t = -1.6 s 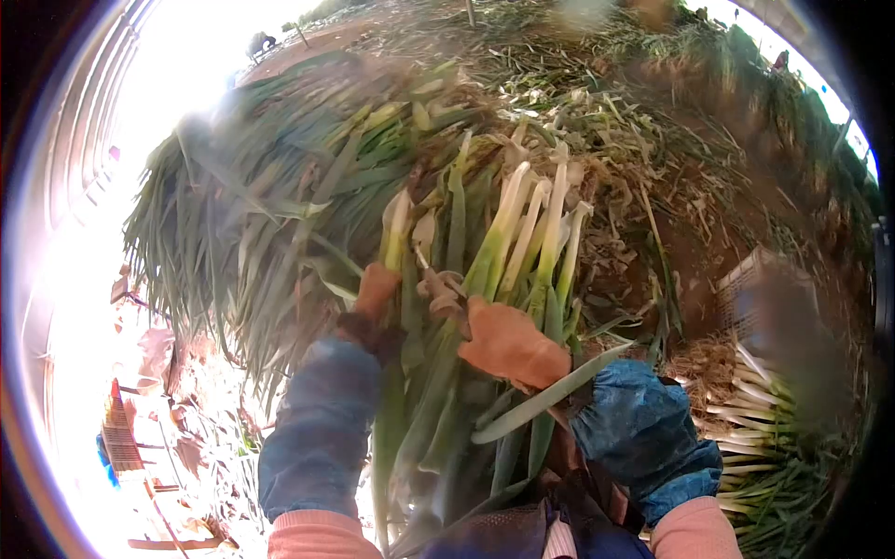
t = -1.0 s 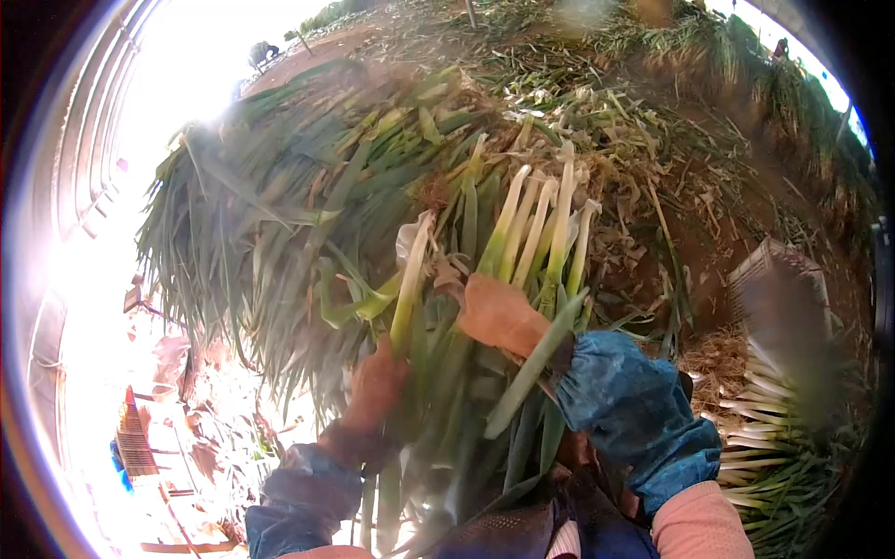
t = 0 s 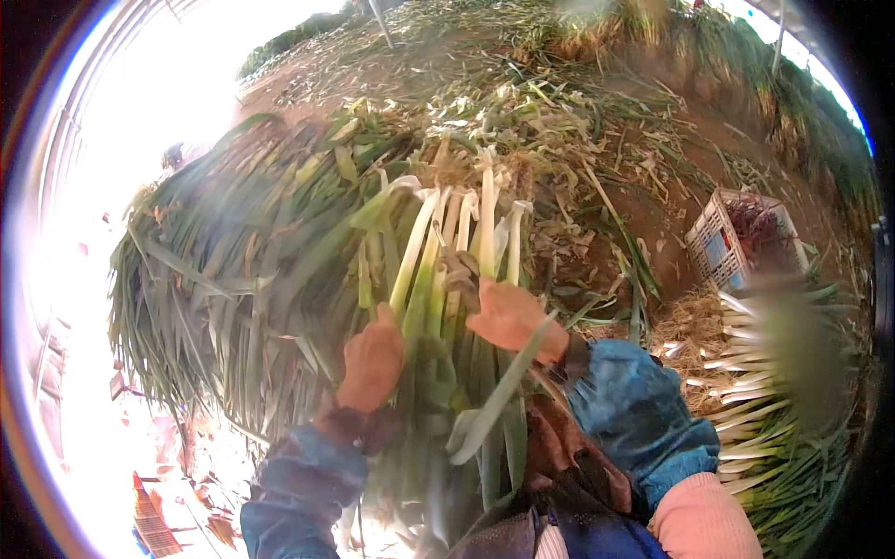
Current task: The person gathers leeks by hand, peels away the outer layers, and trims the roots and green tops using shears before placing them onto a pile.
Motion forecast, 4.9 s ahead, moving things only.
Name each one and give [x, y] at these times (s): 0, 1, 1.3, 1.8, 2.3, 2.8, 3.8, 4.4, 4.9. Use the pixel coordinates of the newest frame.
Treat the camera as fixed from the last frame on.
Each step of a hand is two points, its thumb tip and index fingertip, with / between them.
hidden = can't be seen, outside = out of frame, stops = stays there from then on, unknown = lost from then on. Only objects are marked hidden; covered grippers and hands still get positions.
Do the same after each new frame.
shears with wrapped handles: [461, 273] [462, 267] [440, 262] [402, 316] [372, 285] [385, 290] [395, 333] [391, 322] [379, 348]
single leek: [401, 286] [378, 259] stops
single leek: hidden hidden hidden hidden [359, 251] [357, 262] [338, 315] [344, 330] [356, 401]
loose leek leaf: hidden [272, 234] [288, 279] [322, 148] hidden hidden hidden hidden hidden
left hand: [390, 330]/[384, 324] [276, 262]/[250, 247] [291, 313]/[290, 313] [267, 107]/[287, 106] [352, 283]/[349, 280] [353, 283]/[343, 287] [338, 351]/[324, 357] [348, 367]/[339, 360] [367, 448]/[364, 425]
right hand: [479, 316]/[493, 300] [481, 307]/[497, 289] [462, 308]/[477, 284] [438, 357]/[445, 323] [399, 324]/[413, 314] [407, 326]/[423, 317] [431, 377]/[442, 355] [423, 368]/[434, 348] [413, 389]/[422, 362]

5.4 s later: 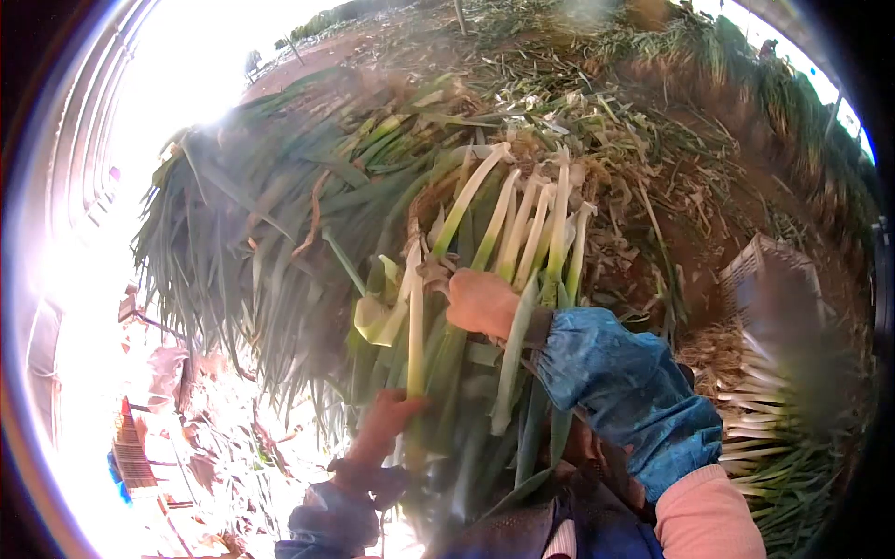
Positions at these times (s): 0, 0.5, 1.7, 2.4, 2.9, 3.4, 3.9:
shears with wrapped handles: [435, 277] [416, 269] hidden hidden hidden hidden hidden
single leek: [446, 235] [446, 235] [446, 235] [446, 235] [446, 235] [478, 198] [491, 220]
single leek: [415, 363] [415, 365] [510, 333] [440, 308] [464, 212] [472, 197] [483, 217]
single leek: hidden hidden hidden hidden hidden [558, 342] [607, 260]
left hand: [424, 402]/[419, 408] [417, 415]/[418, 409] [464, 416]/[483, 398] [408, 385]/[411, 362] [461, 244]/[448, 239] [458, 255]/[458, 247] [473, 262]/[464, 255]
right hand: [462, 308]/[468, 304] [454, 321]/[448, 306] [739, 259]/[728, 236] [722, 197]/[733, 173] [566, 250]/[578, 244] [563, 310]/[565, 311] [598, 266]/[596, 259]

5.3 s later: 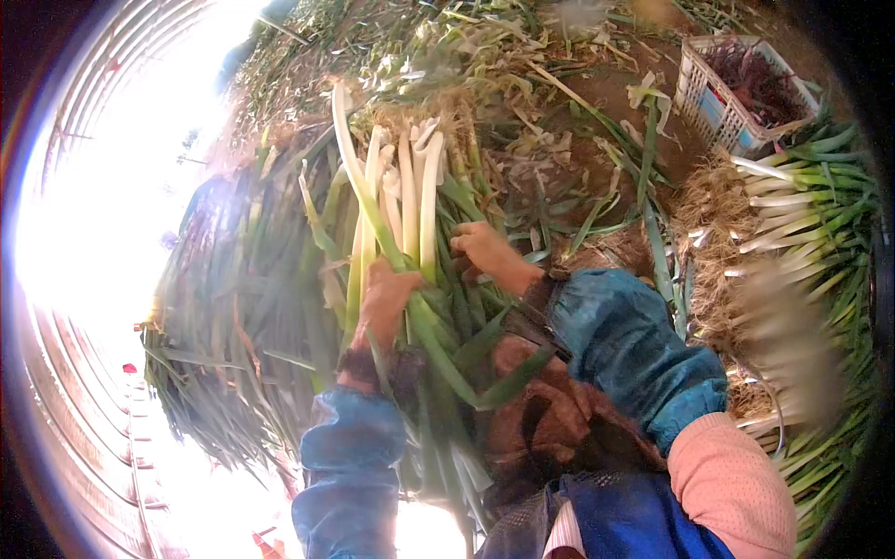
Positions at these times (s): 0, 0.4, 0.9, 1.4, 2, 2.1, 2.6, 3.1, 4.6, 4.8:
single leek: [378, 224] [355, 218] [345, 225] [165, 339] hidden hidden hidden hidden hidden hidden
bunch of peeled leeks: [403, 245] [391, 240] [385, 237] [374, 281] [392, 276] [396, 272] [403, 265] [403, 257] [595, 363] [589, 362]
left hand: [418, 281]/[408, 269] [409, 280]/[400, 265] [392, 268]/[389, 253] [173, 330]/[183, 320] [365, 315]/[350, 303] [369, 303]/[352, 291] [389, 287]/[379, 283] [390, 264]/[382, 261] [568, 413]/[538, 396] [560, 413]/[536, 389]
right hand: [451, 244]/[447, 240] [429, 250]/[424, 223] [391, 182]/[396, 171] [536, 144]/[531, 136] [461, 240]/[468, 227] [430, 244]/[431, 227] [412, 250]/[409, 236] [430, 243]/[419, 246] [625, 263]/[644, 208] [606, 272]/[619, 252]

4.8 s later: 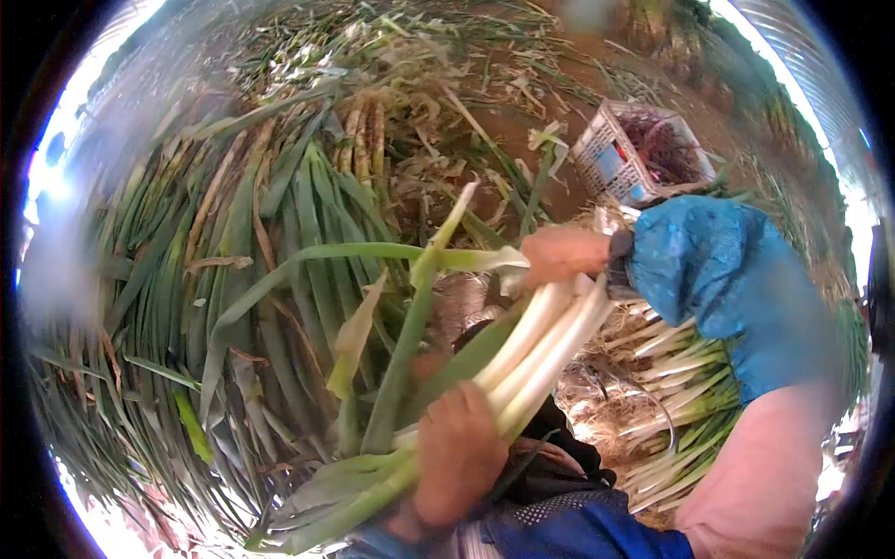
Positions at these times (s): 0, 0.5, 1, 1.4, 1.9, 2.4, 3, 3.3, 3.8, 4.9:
bunch of peeled leeks: [515, 375] [505, 369] [512, 378] [509, 393] [515, 397] [525, 394] [520, 401] [518, 399] [514, 400] [511, 415]
thin peeled leek: hidden hidden hidden hidden [417, 393] [417, 393] [417, 393] [417, 393] [417, 393] [365, 404]
left hand: [494, 427]/[470, 404] [489, 422]/[459, 382] [490, 436]/[464, 386] [490, 419]/[474, 388] [487, 423]/[471, 399] [496, 419]/[481, 397] [496, 432]/[479, 404] [491, 423]/[478, 404] [495, 424]/[478, 400] [501, 430]/[482, 409]
right hand: [525, 290]/[533, 274] [571, 76]/[575, 49] [547, 231]/[554, 220] [456, 329]/[387, 269] [533, 36]/[544, 29] [561, 275]/[567, 259] [543, 302]/[551, 286] [610, 154]/[612, 138] [462, 338]/[408, 294] [393, 357]/[392, 351]

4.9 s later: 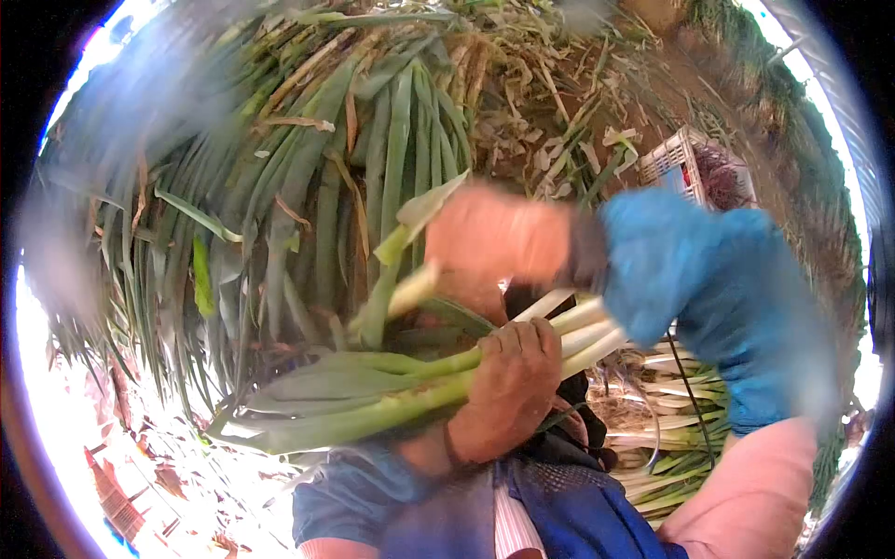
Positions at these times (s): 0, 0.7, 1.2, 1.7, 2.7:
bunch of peeled leeks: [552, 347] [545, 340] [572, 332] [576, 314] [577, 287]
left hand: [542, 356]/[532, 327] [535, 350]/[527, 325] [539, 354]/[531, 328] [542, 345]/[532, 312] [540, 330]/[529, 296]
right hand: [461, 249]/[461, 243] [393, 206]/[399, 198] [641, 255]/[646, 248] [685, 254]/[678, 247] [640, 197]/[647, 184]

